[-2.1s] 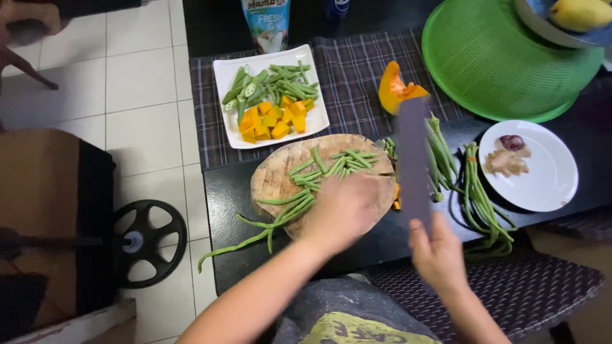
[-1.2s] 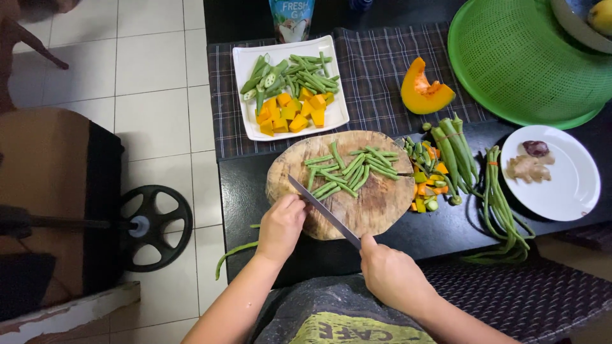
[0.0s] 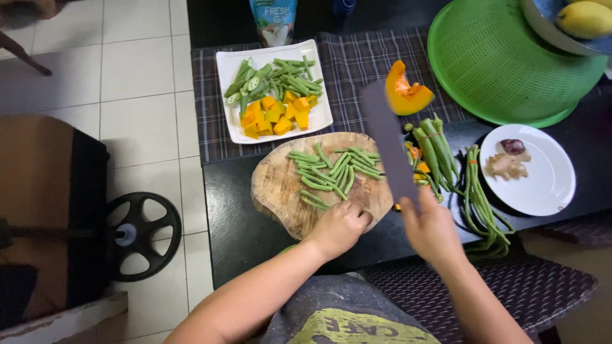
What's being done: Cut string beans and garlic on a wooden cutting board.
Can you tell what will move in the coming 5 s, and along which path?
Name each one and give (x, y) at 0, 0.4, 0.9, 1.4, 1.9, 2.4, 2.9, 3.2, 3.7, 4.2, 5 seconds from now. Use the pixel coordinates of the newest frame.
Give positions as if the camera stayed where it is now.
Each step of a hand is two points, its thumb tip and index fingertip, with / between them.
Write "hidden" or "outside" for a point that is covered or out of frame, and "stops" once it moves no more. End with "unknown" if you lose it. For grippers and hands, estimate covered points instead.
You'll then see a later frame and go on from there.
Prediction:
purple kitchen knife: (393, 158) (482, 188) (463, 175) (343, 198) (308, 211) (323, 211) (328, 220) (313, 206) (324, 204) (316, 222) (331, 203)
loose green string beans: (330, 180) (339, 171) (332, 174) (314, 179) (318, 181) (322, 181) (323, 182) (326, 179) (321, 180) (320, 181) (326, 173)
left hand: (362, 224)/(364, 223) (413, 202)/(413, 200) (370, 259)/(369, 261) (291, 211)/(287, 207) (285, 213)/(286, 206) (283, 214)/(284, 210) (299, 221)/(296, 219) (295, 224)/(294, 215) (287, 206)/(284, 206) (287, 213)/(286, 210) (288, 185)/(287, 181)
right hand: (403, 202)/(413, 202) (469, 229)/(468, 230) (457, 215)/(461, 223) (367, 236)/(376, 234) (342, 243)/(347, 239) (354, 239)/(362, 235) (362, 252)/(371, 248) (349, 241)/(353, 237) (354, 241)/(364, 238) (349, 252)/(358, 249) (357, 238)/(368, 237)

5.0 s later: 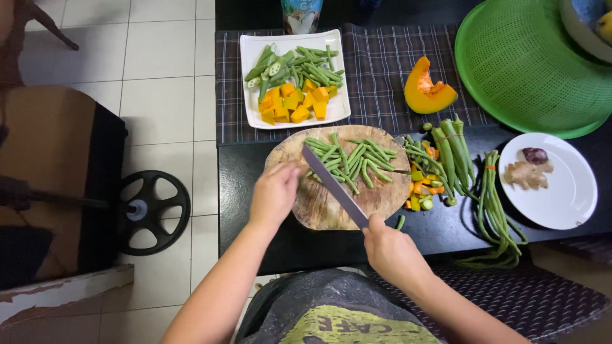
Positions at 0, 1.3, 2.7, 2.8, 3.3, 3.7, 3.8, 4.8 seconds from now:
purple kitchen knife: (341, 195) (465, 162) (330, 210) (328, 205) (360, 217) (436, 161) (430, 162) (430, 166)
left hand: (299, 174)/(299, 170) (412, 210)/(410, 208) (297, 182)/(292, 171) (299, 181)/(291, 170) (427, 178)/(428, 167) (332, 211)/(301, 136) (333, 212)/(303, 136) (346, 140)/(345, 137)
right hand: (366, 233)/(377, 232) (463, 211)/(470, 209) (357, 243)/(364, 238) (352, 237)/(358, 229) (389, 259)/(401, 260) (442, 210)/(454, 187) (438, 203)/(448, 181) (341, 173)/(341, 145)

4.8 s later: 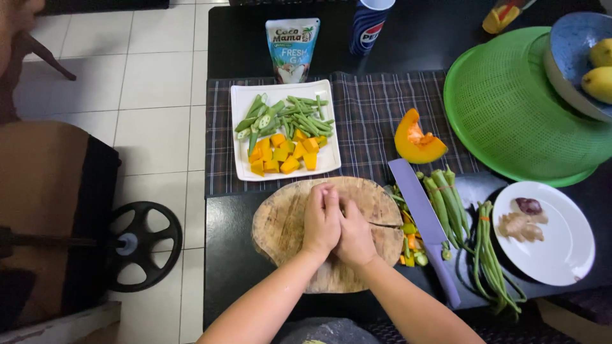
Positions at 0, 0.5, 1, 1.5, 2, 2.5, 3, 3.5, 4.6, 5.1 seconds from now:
purple kitchen knife: (423, 215) (423, 215) (423, 215) (423, 215) (423, 215) (423, 215) (423, 215) (417, 212) (340, 243) (341, 241)
loose green string beans: (335, 210) (297, 123) (304, 118) (301, 110) stops
garlic clove: hidden hidden hidden hidden hidden (347, 276) (324, 248) (323, 232) hidden hidden
garlic clove: hidden hidden hidden hidden hidden (355, 274) (371, 205) stops
left hand: (332, 192)/(332, 186) (292, 129)/(285, 119) (294, 140)/(290, 139) (289, 125)/(285, 123) (333, 235)/(333, 222) (352, 284)/(350, 270) (327, 256)/(331, 240) (324, 244)/(323, 223) (321, 238)/(317, 234) (329, 235)/(324, 226)
right hand: (328, 223)/(328, 195) (309, 138)/(299, 110) (318, 123)/(317, 102) (550, 224)/(562, 224) (518, 214)/(528, 211) (354, 276)/(348, 265) (367, 213)/(370, 201) (429, 255)/(443, 239) (355, 308)/(358, 274) (355, 309)/(356, 272)

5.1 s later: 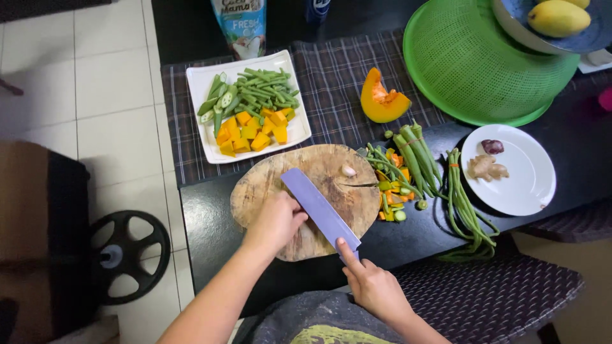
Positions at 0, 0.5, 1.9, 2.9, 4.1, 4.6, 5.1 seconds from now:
purple kitchen knife: (324, 214) (336, 224) (368, 177) (327, 227) (468, 209) (509, 218) (543, 225)
left hand: (309, 206)/(303, 199) (355, 183)/(333, 139) (319, 217)/(320, 213) (340, 175)/(319, 137) (436, 162)/(433, 158) (497, 179)/(502, 155) (458, 142)/(456, 136)
right hand: (346, 274)/(342, 240) (350, 273)/(344, 238) (383, 241)/(386, 210) (347, 269)/(337, 235) (474, 271)/(471, 238) unknown

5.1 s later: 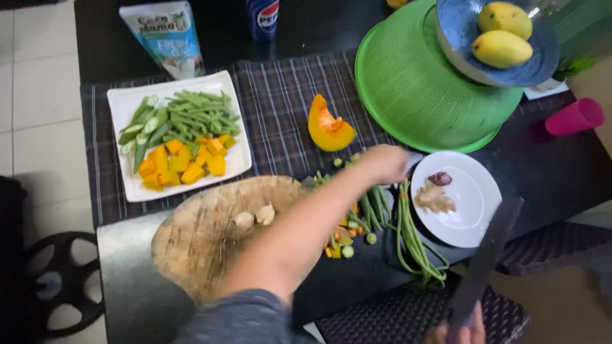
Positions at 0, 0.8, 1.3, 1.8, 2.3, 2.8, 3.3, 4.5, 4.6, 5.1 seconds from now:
purple kitchen knife: (484, 263) (347, 272) (224, 241) (211, 263) stops
garlic clove: (265, 215) (240, 242) (226, 258) (217, 267) (224, 254) (219, 248) (218, 241) (208, 244) (214, 241) (219, 243)
left hand: (402, 177)/(401, 170) (265, 225)/(269, 217) (237, 266)/(233, 250) (212, 263)/(223, 251) (221, 264)/(232, 245) (218, 257)/(225, 245) (221, 241)/(223, 241) (208, 250)/(215, 240) stops
right hand: (471, 328)/(475, 315) (352, 281)/(362, 245) (270, 266)/(273, 237) (235, 259)/(234, 261) (234, 253)/(239, 253) (239, 256)/(237, 247) (246, 245)/(250, 238) (212, 267)/(214, 256) (217, 262)/(220, 255) (225, 252)/(226, 253)

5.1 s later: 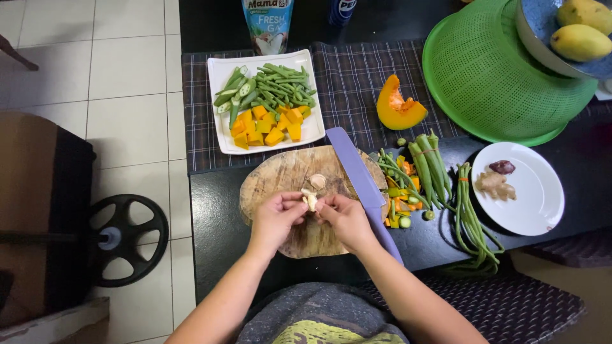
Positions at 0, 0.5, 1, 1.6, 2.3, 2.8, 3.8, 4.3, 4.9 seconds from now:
left hand: (304, 205)/(303, 197) (305, 206)/(308, 198) (301, 204)/(306, 195) (310, 210)/(312, 195) (308, 201)/(309, 189) (316, 183)/(312, 177) (318, 188)/(317, 183) (318, 188)/(317, 179) (309, 178)/(311, 174)
right hand: (316, 205)/(315, 208) (318, 204)/(317, 206) (312, 214)/(311, 199) (318, 206)/(315, 206) (335, 199)/(332, 197) (401, 160)/(398, 157) (326, 181)/(322, 180) (324, 184)/(321, 180) (329, 184)/(330, 182)

